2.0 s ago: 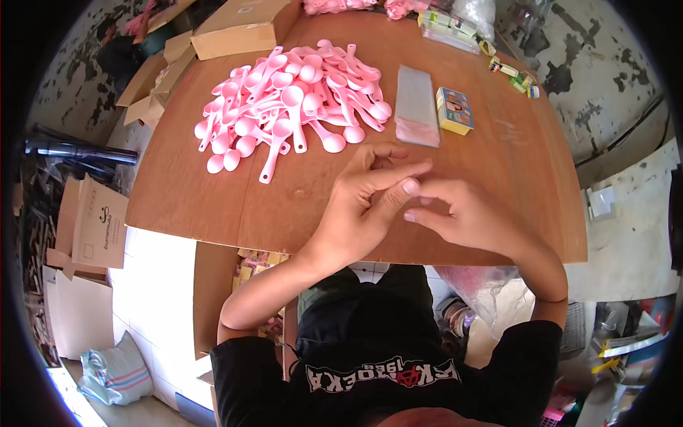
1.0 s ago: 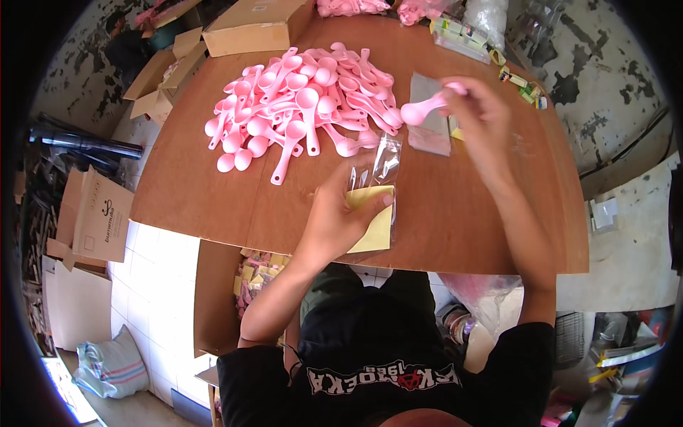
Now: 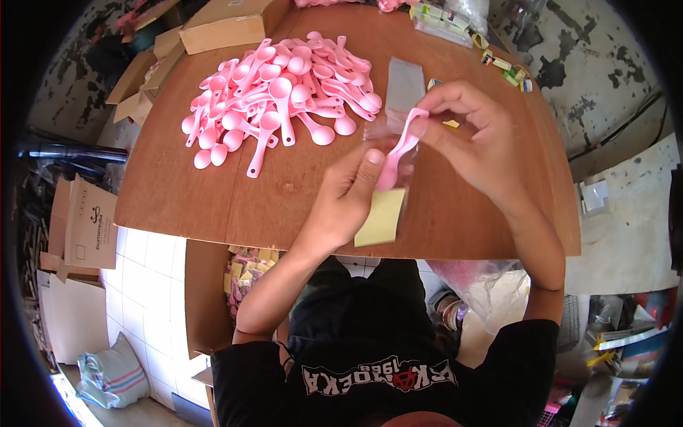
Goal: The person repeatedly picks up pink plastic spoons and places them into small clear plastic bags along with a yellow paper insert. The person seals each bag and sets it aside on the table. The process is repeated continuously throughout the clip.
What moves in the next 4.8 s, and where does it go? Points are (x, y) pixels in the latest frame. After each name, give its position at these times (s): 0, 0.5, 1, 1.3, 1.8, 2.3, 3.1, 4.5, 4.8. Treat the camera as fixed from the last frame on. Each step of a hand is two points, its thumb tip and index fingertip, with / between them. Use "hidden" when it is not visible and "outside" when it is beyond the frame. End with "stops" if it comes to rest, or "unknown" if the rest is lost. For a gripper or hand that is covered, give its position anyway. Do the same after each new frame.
clear plastic bag with yellow insert: (386, 184) (411, 218) (425, 219) (413, 207) (401, 196) (426, 183) (409, 143) (385, 204) (296, 308)
pink plastic spoon: (398, 153) (421, 194) (432, 207) (415, 192) (399, 181) (431, 169) (415, 143) (396, 181) (298, 296)
left hand: (380, 156)/(400, 156) (416, 177)/(423, 166) (429, 198)/(433, 189) (403, 170)/(421, 160) (389, 158)/(402, 141) (410, 152)/(423, 117) (415, 167)/(395, 105) (370, 186)/(378, 168) (280, 307)/(284, 288)
right hand: (418, 123)/(418, 110) (429, 163)/(430, 154) (445, 173)/(448, 173) (513, 108)/(502, 111) (531, 140)/(527, 133) (441, 136)/(431, 130) (443, 110)/(430, 104) (409, 193)/(406, 173) (441, 148)/(435, 135)

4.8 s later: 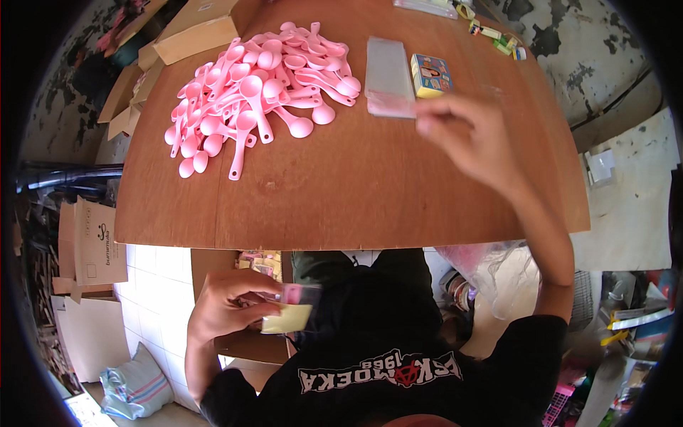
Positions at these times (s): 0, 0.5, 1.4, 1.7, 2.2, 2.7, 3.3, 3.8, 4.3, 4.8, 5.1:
clear plastic bag: (388, 77) (398, 77) (371, 144) (341, 149) (343, 164) (351, 180) (379, 174) (305, 209) (249, 214) (255, 199) (253, 173)
yellow-backed printed paper insert: hidden hidden (428, 66) (431, 75) (420, 93) (374, 131) (328, 161) (289, 188) (219, 211) (227, 194) (227, 173)
pink plastic spoon: hidden hidden hidden hidden hidden hidden hidden hidden hidden (332, 28) (348, 78)
left hand: (275, 308)/(276, 289) (325, 327)/(341, 307) (353, 150)/(350, 142) (326, 142)/(321, 128) (346, 141)/(341, 116) (366, 156)/(363, 124) (373, 182)/(382, 156) (246, 174)/(306, 151) (193, 204)/(218, 176) (195, 181)/(229, 151) (181, 162)/(223, 132)
right hand: (424, 126)/(415, 113) (403, 89)/(403, 85) (428, 94)/(421, 86) (444, 97)/(440, 78) (467, 93)/(463, 88) (408, 116)/(407, 106) (382, 202)/(375, 192) (349, 217)/(335, 207) (350, 55)/(345, 46) (344, 26)/(341, 19) (408, 93)/(404, 75)

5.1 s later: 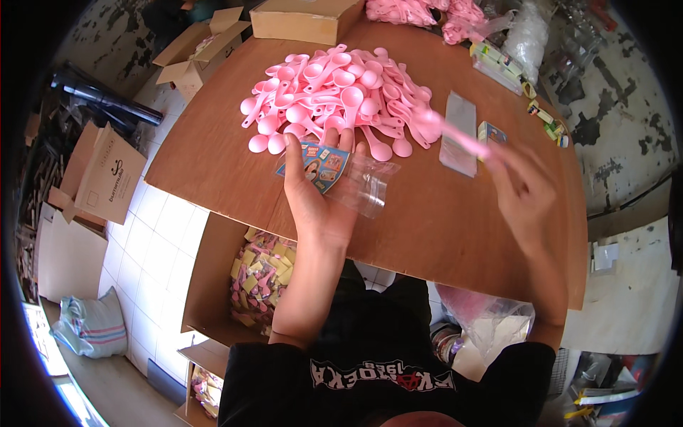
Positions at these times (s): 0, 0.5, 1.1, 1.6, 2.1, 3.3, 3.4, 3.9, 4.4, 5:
clear plastic bag: (339, 176) (396, 187) (499, 167) (494, 189) (477, 232) (468, 207) (465, 207) (450, 201) (435, 206) (433, 217)
yellow-backed printed paper insert: (315, 165) (366, 171) (483, 171) (485, 198) (464, 251) (460, 224) (460, 223) (443, 220) (433, 214) (431, 221)
pink plastic spoon: (450, 131) (427, 194) (520, 161) (493, 179) hidden hidden (457, 204) (440, 192) hidden hidden
left hand: (280, 137)/(318, 127) (360, 137)/(396, 133) (380, 167)/(372, 144) (473, 201)/(467, 155) (478, 203)/(484, 194) (458, 191)/(462, 184) (459, 189)/(463, 182) (443, 205)/(445, 174) (429, 185)/(435, 177) (416, 191)/(431, 186)
right hand: (490, 161)/(493, 147) (458, 232)/(469, 214) (540, 154)/(544, 143) (520, 165)/(519, 160) (500, 202)/(504, 190) (509, 200)/(508, 178) (478, 215)/(477, 189) (465, 189)/(459, 176) (458, 193)/(452, 184) (461, 204)/(453, 199)

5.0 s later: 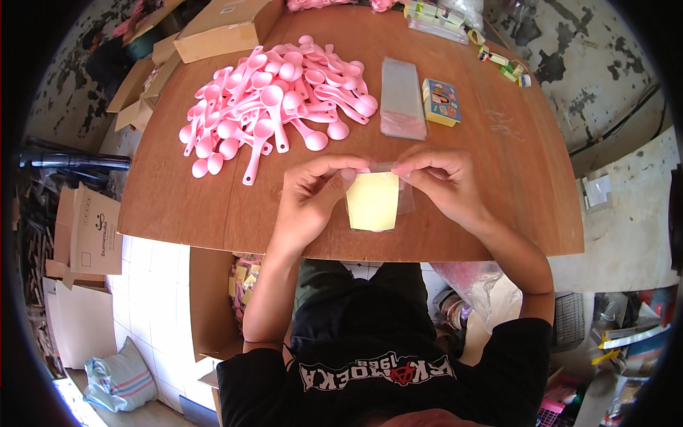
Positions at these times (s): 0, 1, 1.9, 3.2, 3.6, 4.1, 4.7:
clear plastic bag: (376, 195) (345, 276) hidden hidden hidden hidden hidden
yellow-backed printed paper insert: (372, 201) (340, 277) hidden hidden hidden hidden hidden
clear plastic bag: (402, 98) (402, 98) (400, 97) (348, 170) (371, 194) (396, 200) (361, 202)
yellow-backed printed paper insert: (443, 99) (443, 99) hidden (446, 83) (417, 140) (393, 204) (357, 202)
left hand: (349, 173)/(365, 163) (328, 278)/(330, 258) (385, 152)/(390, 131) (348, 155)/(342, 134) (377, 175)/(371, 139) (404, 204)/(408, 176) (366, 219)/(389, 188)
right hand: (406, 174)/(393, 171) (402, 183)/(396, 164) (405, 102)/(401, 100) (463, 103)/(460, 95) (467, 134)/(460, 124) (425, 197)/(425, 189) (417, 195)/(415, 191)

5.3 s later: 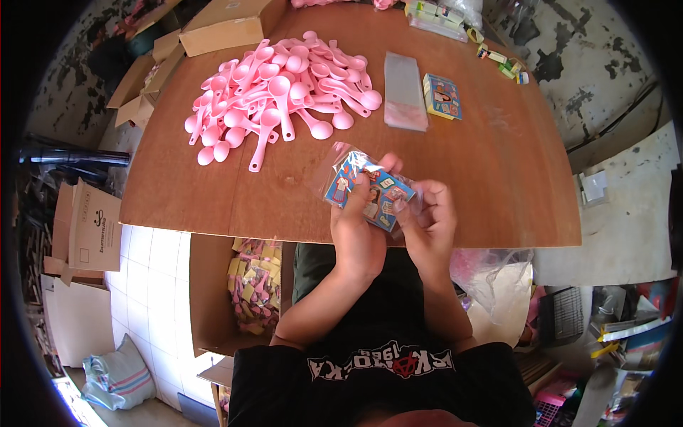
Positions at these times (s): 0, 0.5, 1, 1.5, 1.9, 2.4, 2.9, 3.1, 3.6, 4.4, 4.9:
clear plastic bag: (368, 189) (361, 198) (370, 201) (291, 213) (308, 212) (282, 194) (307, 177) (331, 179) (443, 132) (399, 192) (422, 198)
yellow-backed printed paper insert: (368, 189) (370, 207) (361, 192) (259, 192) (277, 194) (247, 182) (274, 166) (301, 167) (423, 152) (389, 226) (391, 210)
pink plastic spoon: hidden hidden hidden hidden (320, 101) (312, 107) (367, 195) (360, 184) (453, 129) (384, 172) (383, 171)
left hand: (359, 175)/(358, 152) (358, 183)/(351, 150) (378, 200)/(393, 182) (263, 189)/(273, 173) (287, 193)/(291, 172) (246, 172)/(263, 154) (280, 152)/(296, 140) (317, 156)/(335, 146) (331, 160)/(322, 148) (397, 155)/(402, 142) (405, 179)/(419, 151)
right hand: (395, 203)/(411, 175) (394, 216)/(390, 203) (380, 221)/(378, 209) (390, 184)/(392, 168) (320, 104)/(328, 102) (331, 120)/(334, 119) (399, 205)/(386, 190) (391, 190)/(380, 171) (473, 96)/(467, 98) (429, 146)/(428, 134) (441, 155)/(439, 148)

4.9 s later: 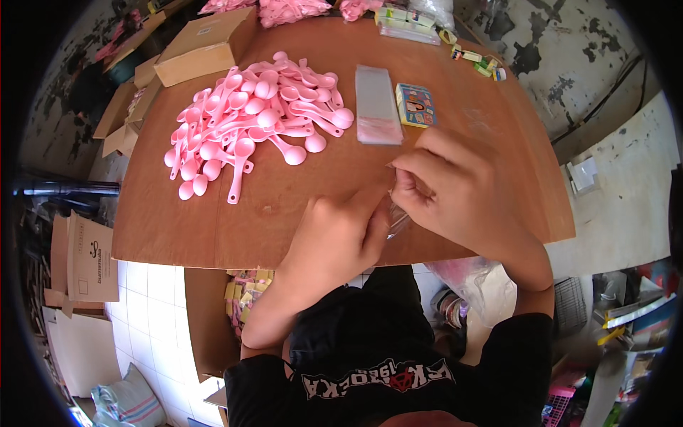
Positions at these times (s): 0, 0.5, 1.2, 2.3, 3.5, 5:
clear plastic bag: (396, 219) (367, 178) (371, 173) (355, 223) hidden hidden
yellow-backed printed paper insert: (365, 235) (366, 219) (367, 209) (355, 239) hidden hidden
pink plastic spoon: (353, 196) (353, 194) (355, 181) (346, 200) hidden hidden
clear plastic bag: hidden (377, 102) (377, 102) (377, 102) (381, 102) (327, 154)
yellow-backed printed paper insert: (417, 105) (417, 105) (417, 105) (417, 105) hidden (373, 116)
left hand: (377, 201)/(390, 171) (346, 166)/(343, 144) (347, 179)/(352, 161) (348, 219)/(345, 193) (372, 150)/(376, 128) (343, 162)/(344, 134)
right hand: (412, 172)/(408, 166) (502, 100)/(500, 93) (384, 178)/(373, 170) (388, 217)/(379, 205) (391, 105)/(389, 105) (426, 106)/(418, 98)

